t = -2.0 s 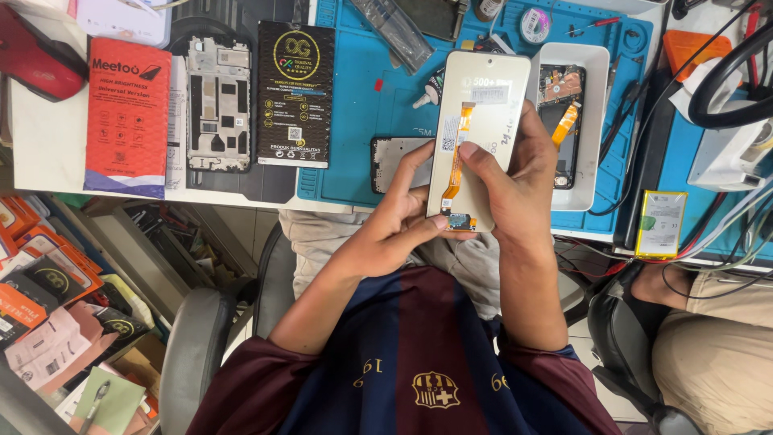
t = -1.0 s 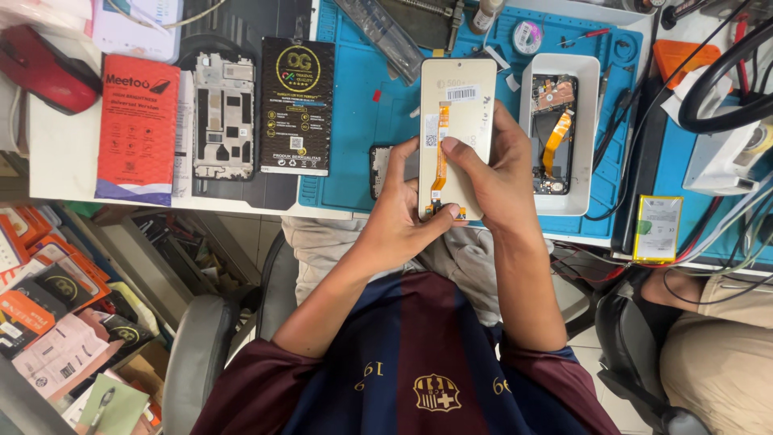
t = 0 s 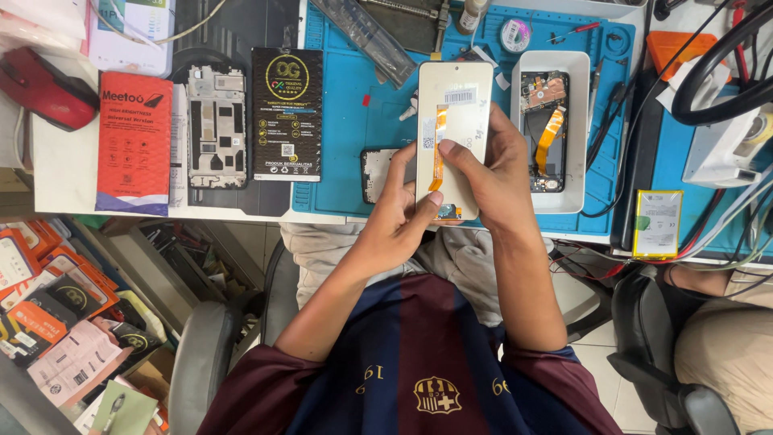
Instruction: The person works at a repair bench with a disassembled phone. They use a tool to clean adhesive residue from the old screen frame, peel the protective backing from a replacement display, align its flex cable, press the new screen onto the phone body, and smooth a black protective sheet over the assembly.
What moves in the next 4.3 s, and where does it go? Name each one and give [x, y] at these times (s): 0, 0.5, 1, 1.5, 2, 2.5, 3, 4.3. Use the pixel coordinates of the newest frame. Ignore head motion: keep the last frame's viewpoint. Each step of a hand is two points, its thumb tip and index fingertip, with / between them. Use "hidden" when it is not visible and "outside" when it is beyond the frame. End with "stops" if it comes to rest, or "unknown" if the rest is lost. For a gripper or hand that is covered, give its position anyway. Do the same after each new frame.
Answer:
replacement display with orange flex cable and black protective film: [453, 140] [457, 145] [458, 147] [459, 145] [456, 146] [477, 130] [562, 136] [511, 167]
black phone frame with silver inner plate: [379, 173] [379, 173] [379, 173] [379, 173] [379, 173] [379, 173] [421, 173] [401, 132]
left hand: [439, 194]/[425, 140] [439, 191]/[427, 141] [441, 194]/[430, 142] [440, 200]/[426, 139] [434, 191]/[423, 141] [389, 182]/[381, 113] [386, 212]/[376, 128] [330, 124]/[397, 66]
right hand: [444, 146]/[451, 105] [439, 164]/[458, 117] [441, 167]/[460, 116] [443, 163]/[462, 111] [438, 167]/[457, 116] [471, 152]/[489, 101] [638, 131]/[575, 102] [488, 229]/[551, 154]

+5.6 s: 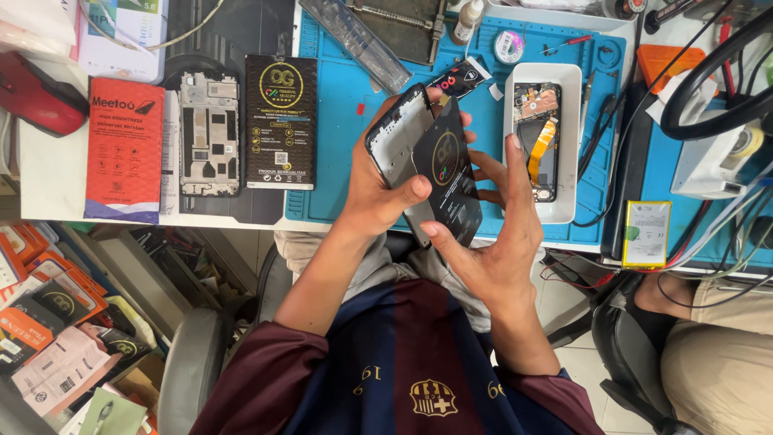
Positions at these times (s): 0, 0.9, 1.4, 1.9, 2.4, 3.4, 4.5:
replacement display with orange flex cable and black protective film: [446, 173] [474, 204] [476, 226] [478, 220] [481, 219] [494, 248] [509, 264]
black phone frame with silver inner plate: [401, 147] [443, 197] [442, 221] [436, 233] [432, 250] [430, 269] [428, 248]
left hand: [427, 185]/[435, 98] [470, 131]/[489, 139] [487, 138]/[509, 174] [491, 134]/[515, 175] [462, 121]/[502, 128] [458, 329]/[428, 188] [440, 335]/[447, 170]
right hand: [419, 220]/[516, 141] [499, 224]/[439, 211] [498, 242]/[446, 217] [501, 238]/[450, 215] [500, 233]/[458, 204] [500, 287]/[502, 185] [485, 311]/[503, 227]

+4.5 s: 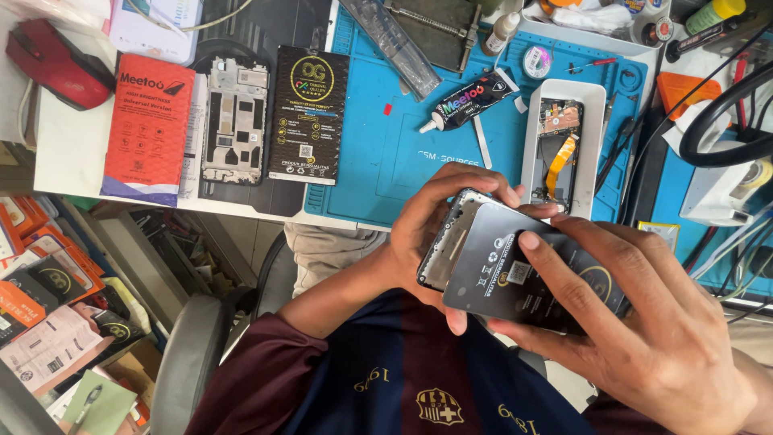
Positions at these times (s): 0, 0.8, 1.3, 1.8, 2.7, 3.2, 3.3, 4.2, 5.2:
replacement display with orange flex cable and black protective film: [537, 271] [536, 261] [543, 261] [565, 258] [555, 260] [549, 258] [546, 259] [518, 234] [539, 223]
black phone frame with silver inner plate: [483, 248] [486, 243] [492, 239] [510, 236] [504, 237] [501, 238] [498, 239] [480, 224] [479, 208]
left hand: [463, 336]/[485, 176] [466, 329]/[489, 173] [469, 322]/[488, 151] [452, 258]/[472, 178] [459, 214]/[487, 169] [460, 195]/[484, 174] [455, 196]/[480, 176] [456, 289]/[473, 153] [482, 280]/[468, 127]
right hand: [507, 316]/[537, 235] [506, 304]/[523, 233] [527, 296]/[540, 232] [554, 291]/[578, 233] [535, 282]/[565, 222] [526, 284]/[557, 220] [523, 287]/[551, 221] [491, 280]/[512, 211] [519, 287]/[537, 194]

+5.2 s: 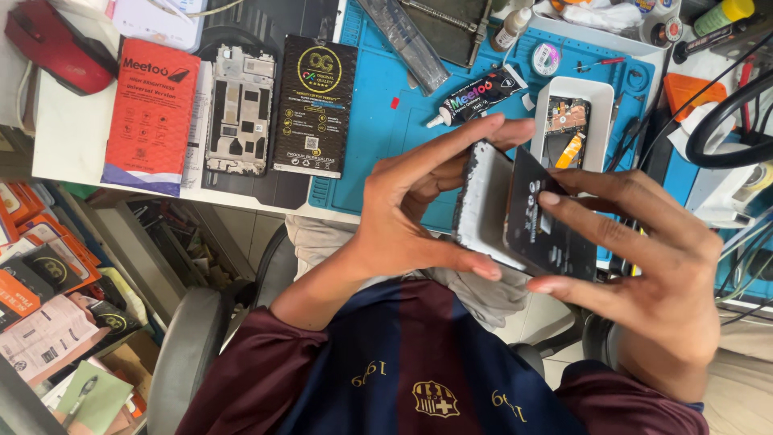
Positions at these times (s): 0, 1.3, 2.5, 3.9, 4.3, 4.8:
replacement display with orange flex cable and black protective film: [551, 222] [533, 211] [529, 234] [524, 251] [523, 253] [525, 259]
black phone frame with silver inner plate: [493, 205] [499, 205] [508, 232] [512, 249] [511, 252] [515, 258]
left hand: [493, 278]/[484, 123] [494, 283]/[480, 112] [471, 308]/[491, 151] [471, 325]/[507, 170] [473, 329]/[510, 179] [478, 335]/[513, 189]
right hand: [528, 286]/[550, 193] [509, 280]/[524, 187] [498, 287]/[501, 214] [499, 297]/[487, 232] [497, 302]/[485, 237] [498, 303]/[486, 242]

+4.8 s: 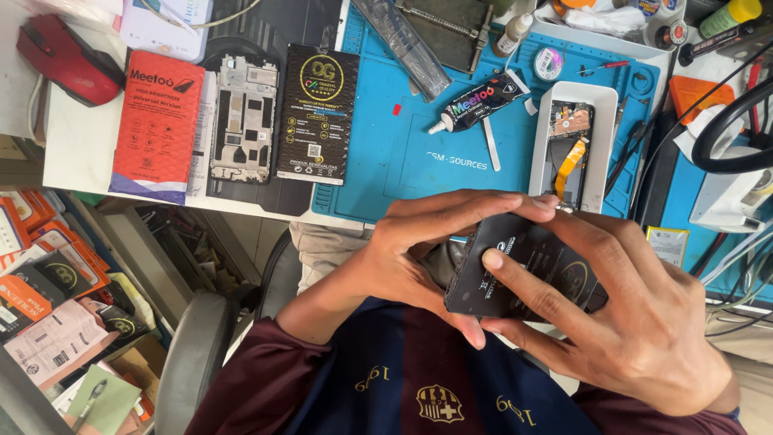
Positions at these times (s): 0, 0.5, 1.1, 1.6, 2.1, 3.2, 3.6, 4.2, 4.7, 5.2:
replacement display with orange flex cable and black protective film: [528, 267] [527, 270] [520, 269] [518, 266] [519, 251] [527, 227] [534, 243] [600, 281] [598, 266] [591, 264]
black phone frame with silver inner plate: [517, 266] [516, 268] [511, 268] [511, 265] [515, 251] [525, 222] [534, 236] [600, 287] [598, 275] [591, 270]
left hand: [480, 343]/[514, 197] [485, 344]/[514, 199] [476, 346]/[501, 198] [472, 347]/[495, 186] [468, 331]/[494, 183] [467, 242]/[461, 217] [467, 253]/[450, 237] [464, 284]/[453, 268] [471, 292]/[452, 241] [480, 284]/[502, 285]
right hand: [501, 310]/[487, 249] [503, 309]/[489, 254] [492, 306]/[482, 254] [489, 297]/[482, 250] [484, 286]/[489, 244] [496, 244]/[489, 219] [506, 261]/[531, 237] [526, 289]/[600, 353] [530, 286]/[610, 349] [523, 293]/[603, 350]

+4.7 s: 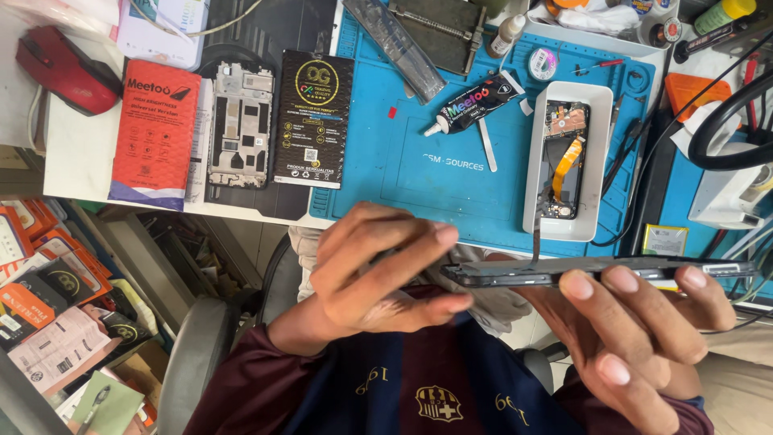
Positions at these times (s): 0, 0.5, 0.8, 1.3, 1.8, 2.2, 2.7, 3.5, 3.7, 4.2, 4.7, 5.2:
replacement display with orange flex cable and black protective film: [594, 266] [586, 265] [578, 264] [577, 262] [572, 258] [570, 251] [568, 218] [597, 239] [606, 246] [568, 201] [548, 171] [552, 104]
black phone frame with silver inner plate: [594, 275] [586, 271] [578, 268] [577, 265] [572, 262] [570, 255] [571, 224] [597, 235] [606, 237] [565, 195] hidden hidden
left hand: [466, 294]/[446, 244] [476, 285]/[495, 287] [477, 289]/[494, 286] [473, 291]/[480, 289] [475, 288]/[466, 289] [470, 291]/[482, 290] [480, 287]/[485, 282] [481, 290]/[468, 263] [478, 274]/[468, 254] [448, 224]/[437, 215] [460, 192]/[454, 187] [425, 166]/[430, 166]
right hand: [528, 286]/[606, 349] [520, 294]/[598, 350] [515, 300]/[591, 333] [519, 312]/[564, 307] [508, 298]/[590, 301] [510, 290]/[618, 318] [609, 331]/[549, 250] [544, 297]/[558, 254] [543, 297]/[563, 250] [510, 243]/[570, 246] [507, 218]/[589, 161] [562, 177]/outside

